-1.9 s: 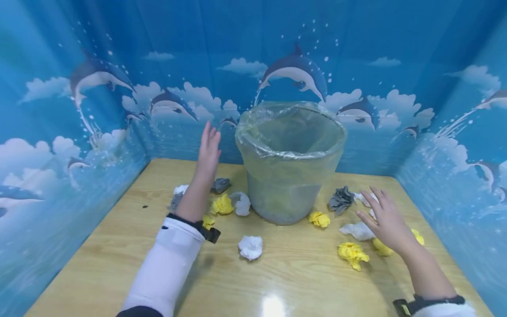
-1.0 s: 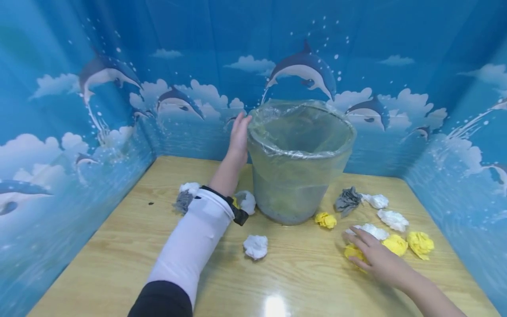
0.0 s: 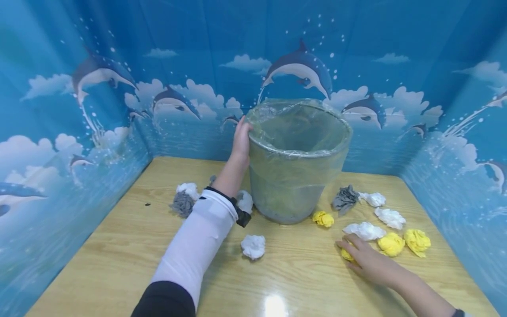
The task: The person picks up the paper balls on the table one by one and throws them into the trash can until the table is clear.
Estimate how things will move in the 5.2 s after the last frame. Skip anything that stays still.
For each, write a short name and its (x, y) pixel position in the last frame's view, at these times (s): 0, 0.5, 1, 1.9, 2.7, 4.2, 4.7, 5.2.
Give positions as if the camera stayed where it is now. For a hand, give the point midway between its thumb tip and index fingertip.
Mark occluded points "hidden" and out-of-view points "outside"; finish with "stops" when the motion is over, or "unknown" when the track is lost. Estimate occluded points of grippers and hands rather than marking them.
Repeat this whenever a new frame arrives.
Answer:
yellow crumpled paper ball: (347, 254) (345, 254) (346, 247) (385, 161) (353, 107) (312, 112) (289, 193) (289, 193)
right hand: (339, 254) (339, 255) (341, 250) (373, 160) (343, 102) (303, 110) (301, 111) (307, 107)

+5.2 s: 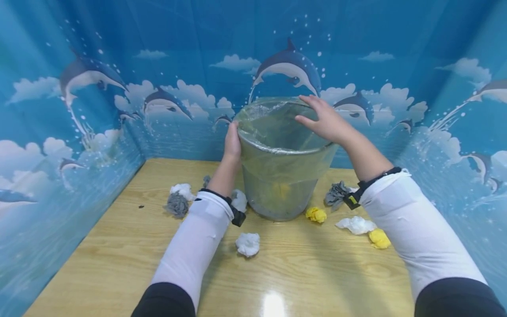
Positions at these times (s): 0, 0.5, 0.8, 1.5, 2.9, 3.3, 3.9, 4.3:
right hand: (296, 106) (314, 102) (328, 103) (339, 132) (319, 196) (312, 209) (308, 217) (306, 221)

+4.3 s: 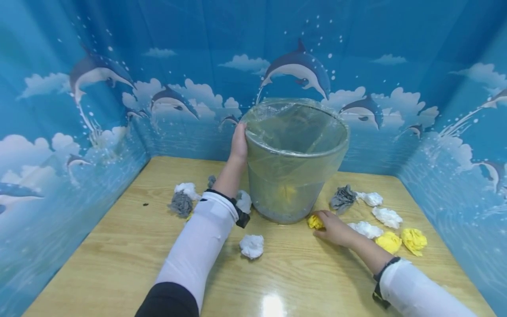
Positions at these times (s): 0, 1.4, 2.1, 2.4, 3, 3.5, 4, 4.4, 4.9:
yellow crumpled paper ball: (316, 222) (320, 222) (330, 207) (335, 199) (344, 179) (350, 167) (360, 151) (367, 135) (367, 110)
right hand: (312, 224) (315, 225) (324, 210) (328, 200) (337, 180) (345, 169) (354, 151) (362, 134) (360, 109)

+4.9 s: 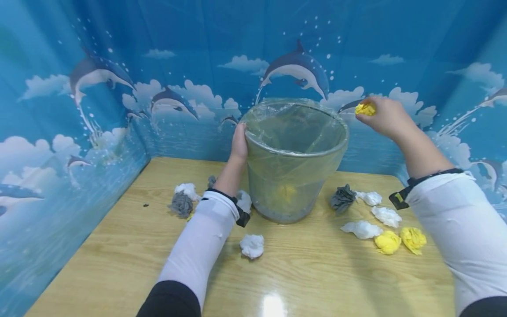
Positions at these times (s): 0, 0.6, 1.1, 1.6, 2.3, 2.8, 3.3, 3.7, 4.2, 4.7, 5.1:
yellow crumpled paper ball: (365, 110) (337, 106) (317, 112) (311, 116) (308, 192) stops
right hand: (358, 109) (328, 105) (308, 112) (303, 117) (309, 114) (322, 113) (346, 113) (355, 122) (359, 143) (344, 162) (334, 175)

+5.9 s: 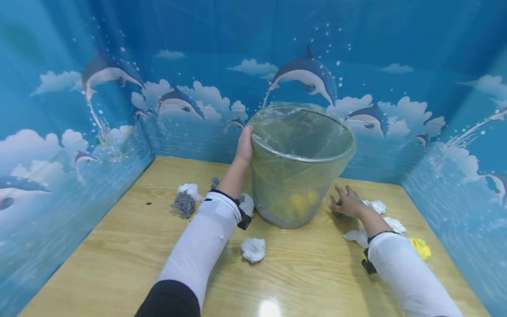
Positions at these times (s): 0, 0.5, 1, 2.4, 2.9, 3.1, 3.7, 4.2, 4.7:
gray crumpled paper ball: (339, 206) (340, 204) (340, 206) (347, 200) (355, 189) (362, 180) (377, 146) (382, 117) (368, 110)
right hand: (333, 197) (337, 203) (336, 208) (344, 202) (350, 190) (356, 181) (370, 147) (374, 116) (359, 107)

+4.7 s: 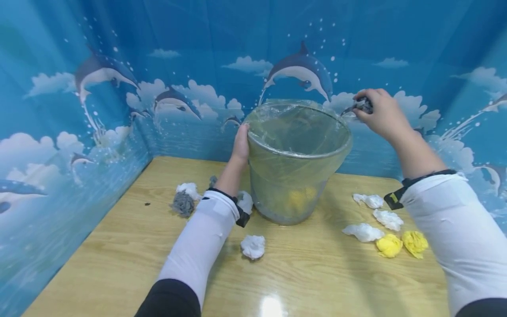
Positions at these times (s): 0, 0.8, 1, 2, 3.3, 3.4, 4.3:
gray crumpled paper ball: (362, 106) (336, 109) (332, 109) (317, 122) hidden hidden hidden
right hand: (354, 103) (326, 106) (322, 106) (306, 116) (319, 107) (322, 106) (359, 108)

